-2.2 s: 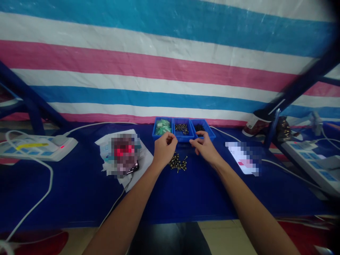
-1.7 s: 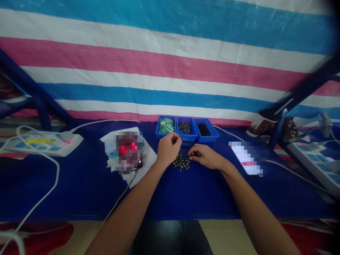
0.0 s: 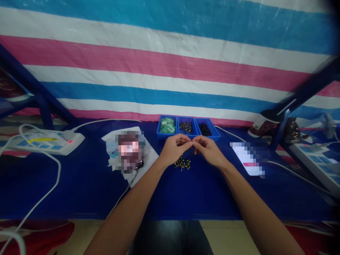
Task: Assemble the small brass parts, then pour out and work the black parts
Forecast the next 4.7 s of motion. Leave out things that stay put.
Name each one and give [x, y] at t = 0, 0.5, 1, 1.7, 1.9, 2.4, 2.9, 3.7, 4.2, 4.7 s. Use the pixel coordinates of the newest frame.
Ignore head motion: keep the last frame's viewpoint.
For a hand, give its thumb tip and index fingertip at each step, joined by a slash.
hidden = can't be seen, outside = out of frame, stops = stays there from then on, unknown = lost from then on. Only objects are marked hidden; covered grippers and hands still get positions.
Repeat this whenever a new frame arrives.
small brass pin: hidden hidden hidden [188, 156] [188, 150] [192, 144] [191, 142] [190, 142] [190, 141] [192, 140]
left hand: [192, 143]/[191, 142] [179, 134]/[179, 137] [180, 137]/[181, 142] [186, 145]/[185, 146] [185, 143]/[185, 143] [191, 146]/[193, 142] [190, 141]/[191, 142] [189, 143]/[191, 144] [189, 144]/[191, 144] [191, 140]/[192, 145]
right hand: [193, 143]/[192, 145] [197, 138]/[197, 136] [186, 156]/[186, 159] [191, 156]/[188, 158] [191, 150]/[188, 152] [193, 142]/[192, 144] [192, 143]/[189, 141] [193, 141]/[188, 141] stops

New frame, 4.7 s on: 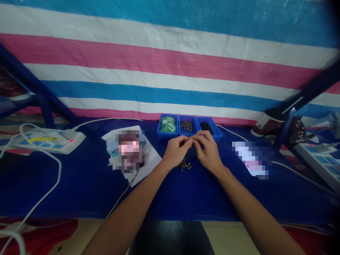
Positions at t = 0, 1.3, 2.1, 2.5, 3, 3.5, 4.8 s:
left hand: [192, 140]/[192, 145] [180, 130]/[181, 137] [187, 141]/[188, 140] [190, 142]/[192, 143] [188, 142]/[188, 146] [184, 137]/[182, 143] [187, 140]/[188, 144]
right hand: [196, 141]/[190, 139] [192, 144]/[193, 137] [193, 146]/[189, 145] [193, 140]/[190, 139] [192, 142]/[189, 140] [192, 143]/[191, 148] [193, 147]/[191, 148]

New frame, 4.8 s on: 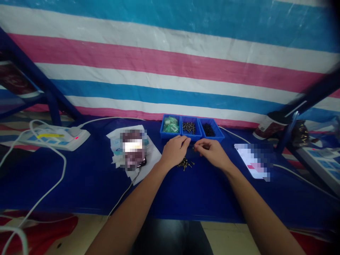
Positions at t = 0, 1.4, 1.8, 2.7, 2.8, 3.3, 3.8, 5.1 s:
small brass pin: hidden hidden [191, 157] [196, 141] [196, 140] [194, 140] [195, 146] [195, 142]
left hand: [189, 140]/[190, 144] [181, 131]/[183, 139] [184, 137]/[184, 141] [196, 142]/[196, 140] [196, 142]/[196, 140] [194, 140]/[194, 143] [190, 135]/[190, 142] [190, 141]/[191, 142]
right hand: [195, 147]/[193, 148] [197, 139]/[199, 136] [194, 159]/[191, 156] [197, 141]/[196, 139] [197, 141]/[196, 139] [196, 143]/[193, 139] [195, 144]/[198, 152] [198, 144]/[195, 143]

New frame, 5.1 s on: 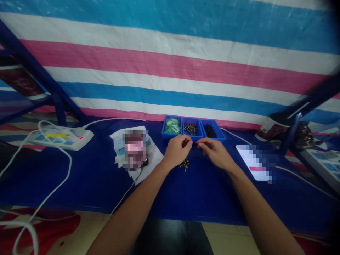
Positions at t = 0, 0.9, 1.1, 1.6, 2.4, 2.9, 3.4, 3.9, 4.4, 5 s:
small brass pin: hidden hidden hidden hidden hidden hidden hidden [200, 163] [199, 148] [197, 145]
left hand: [192, 142]/[193, 143] [197, 145]/[196, 145] [196, 144]/[196, 145] [194, 141]/[196, 148] [192, 138]/[193, 147] [184, 134]/[184, 140] [183, 137]/[184, 142] [185, 137]/[185, 141] [198, 146]/[198, 153] [197, 144]/[195, 152]
right hand: [199, 145]/[196, 145] [198, 143]/[197, 142] [199, 143]/[195, 139] [197, 145]/[195, 143] [197, 143]/[199, 153] [193, 150]/[193, 149] [199, 152]/[198, 154] [200, 163]/[202, 163] [197, 151]/[198, 149] [198, 148]/[197, 147]

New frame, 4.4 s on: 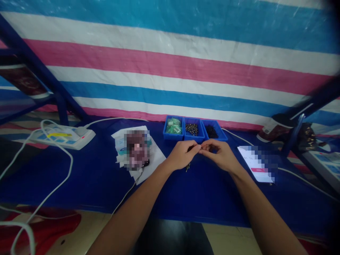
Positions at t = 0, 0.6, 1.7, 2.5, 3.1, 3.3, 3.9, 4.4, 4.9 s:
small brass pin: hidden hidden hidden [190, 154] [197, 146] [197, 146] [198, 147] [198, 143] hidden
left hand: [201, 146]/[200, 153] [199, 144]/[197, 152] [183, 132]/[184, 139] [185, 134]/[186, 140] [195, 142]/[196, 145] [197, 144]/[198, 146] [198, 145]/[198, 150] [198, 143]/[197, 148] [186, 133]/[187, 140]
right hand: [199, 151]/[200, 149] [200, 148]/[198, 147] [191, 160]/[186, 155] [195, 157]/[187, 154] [198, 148]/[195, 148] [198, 148]/[194, 146] [197, 149]/[198, 147] [200, 146]/[197, 143] [201, 142]/[204, 134]

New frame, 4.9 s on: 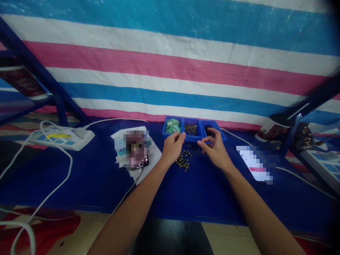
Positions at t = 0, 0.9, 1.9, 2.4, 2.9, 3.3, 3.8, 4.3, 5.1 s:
small brass pin: hidden [192, 156] [193, 146] [198, 143] [196, 143] [197, 143] hidden hidden hidden
small brass pin: hidden hidden hidden hidden hidden hidden hidden [188, 155] [195, 147]
left hand: [185, 133]/[186, 140] [186, 136]/[185, 142] [187, 137]/[187, 142] [197, 145]/[198, 142] [196, 144]/[196, 144] [196, 143]/[196, 148] [185, 133]/[185, 140] [185, 136]/[185, 138] [195, 145]/[197, 149]
right hand: [199, 142]/[202, 134] [195, 157]/[193, 157] [196, 149]/[192, 145] [200, 144]/[201, 142] [199, 145]/[194, 143] [199, 145]/[196, 145] [201, 141]/[204, 135] [190, 157]/[189, 155] [196, 149]/[197, 148]

